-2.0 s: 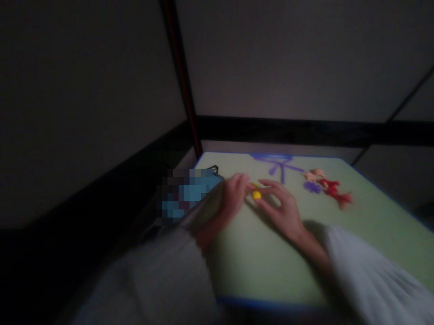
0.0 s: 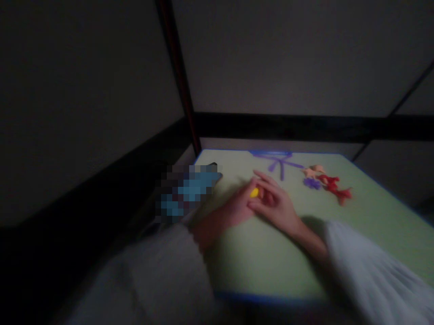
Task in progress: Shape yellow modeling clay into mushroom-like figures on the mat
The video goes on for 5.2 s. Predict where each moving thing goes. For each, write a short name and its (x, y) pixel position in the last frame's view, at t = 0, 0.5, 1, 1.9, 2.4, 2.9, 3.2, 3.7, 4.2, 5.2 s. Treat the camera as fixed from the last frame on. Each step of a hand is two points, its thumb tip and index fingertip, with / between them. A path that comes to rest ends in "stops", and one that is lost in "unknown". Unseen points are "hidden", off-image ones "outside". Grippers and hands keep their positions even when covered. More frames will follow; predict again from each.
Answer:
yellow clay mushroom cap: (254, 193) (261, 195) (257, 192) (240, 184) (258, 197) (267, 199) (261, 203) (258, 203) (254, 204) (247, 196)
right hand: (250, 203)/(250, 185) (259, 200)/(251, 191) (254, 194)/(255, 191) (255, 207)/(265, 212) (255, 220)/(261, 221) (259, 218)/(271, 224) (256, 221)/(274, 227) (253, 252)/(250, 240) (254, 240)/(260, 225) (247, 222)/(254, 216)

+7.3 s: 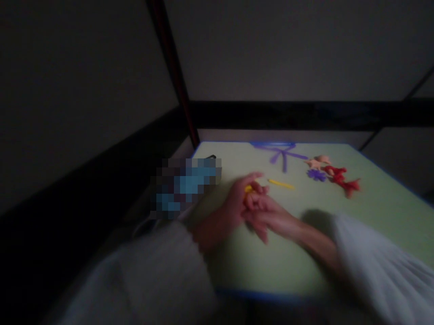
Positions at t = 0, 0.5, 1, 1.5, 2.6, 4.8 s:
yellow clay mushroom cap: (248, 190) (253, 188) (256, 191) (249, 192) hidden (257, 193)
left hand: (259, 177)/(263, 176) (256, 168)/(268, 170) (254, 169)/(274, 181) (255, 170)/(269, 180) (264, 176)/(281, 196) (260, 178)/(266, 183)
right hand: (242, 218)/(252, 212) (246, 216)/(253, 208) (251, 216)/(252, 208) (247, 230)/(259, 217) (251, 224)/(254, 214) (262, 191)/(262, 194)

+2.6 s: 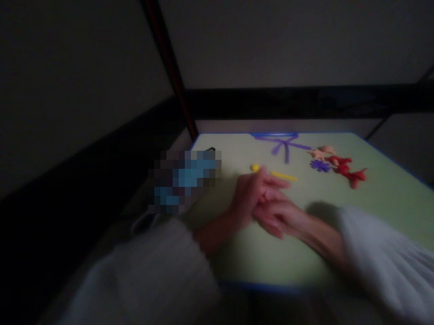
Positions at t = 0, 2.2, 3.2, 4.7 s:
left hand: (265, 169)/(283, 188) (261, 170)/(267, 176) stops
right hand: (252, 217)/(255, 208) (263, 184)/(263, 187) stops

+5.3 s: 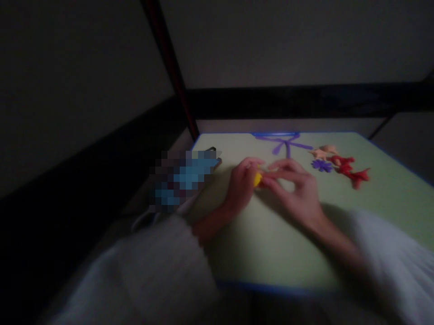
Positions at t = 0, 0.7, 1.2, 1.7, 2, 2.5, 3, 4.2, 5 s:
left hand: (257, 164)/(263, 166) (260, 166)/(265, 168) (265, 174)/(270, 174) (250, 159)/(266, 171) (249, 158)/(260, 175) (260, 162)/(269, 184) (263, 164)/(265, 191) (257, 166)/(270, 180) (260, 166)/(281, 175)
right hand: (265, 180)/(261, 179) (267, 179)/(262, 178) (265, 186)/(262, 183) (266, 182)/(265, 182) (249, 212)/(266, 207) (250, 211)/(267, 204) (255, 219)/(251, 211) (253, 212)/(262, 203) (261, 206)/(265, 198)

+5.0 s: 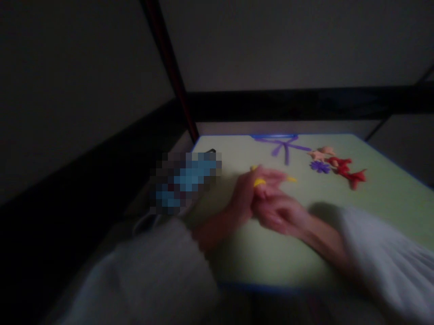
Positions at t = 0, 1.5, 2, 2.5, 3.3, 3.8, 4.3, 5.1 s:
left hand: (260, 167)/(280, 176) (266, 176)/(278, 176) (265, 172)/(274, 174) (264, 183)/(278, 188) (264, 171)/(274, 164) (265, 169)/(281, 186) (269, 180)/(281, 196) (263, 172)/(279, 182)
right hand: (261, 207)/(265, 199) (260, 209)/(268, 203) (260, 205)/(267, 199) (255, 219)/(263, 205) (268, 202)/(270, 195) (261, 208)/(260, 200) (260, 227)/(259, 224) (261, 207)/(261, 199)

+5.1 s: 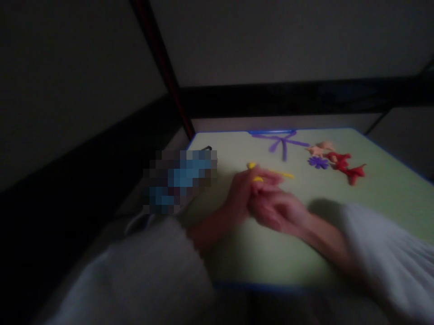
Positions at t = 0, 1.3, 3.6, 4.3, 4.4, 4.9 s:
yellow clay mushroom cap: (258, 180) (258, 183) (264, 169) (267, 172) stops
right hand: (258, 204)/(258, 196) (258, 218)/(253, 212) (271, 168)/(270, 164) (273, 168)/(270, 164) (273, 168)/(270, 165) (269, 170)/(270, 167)

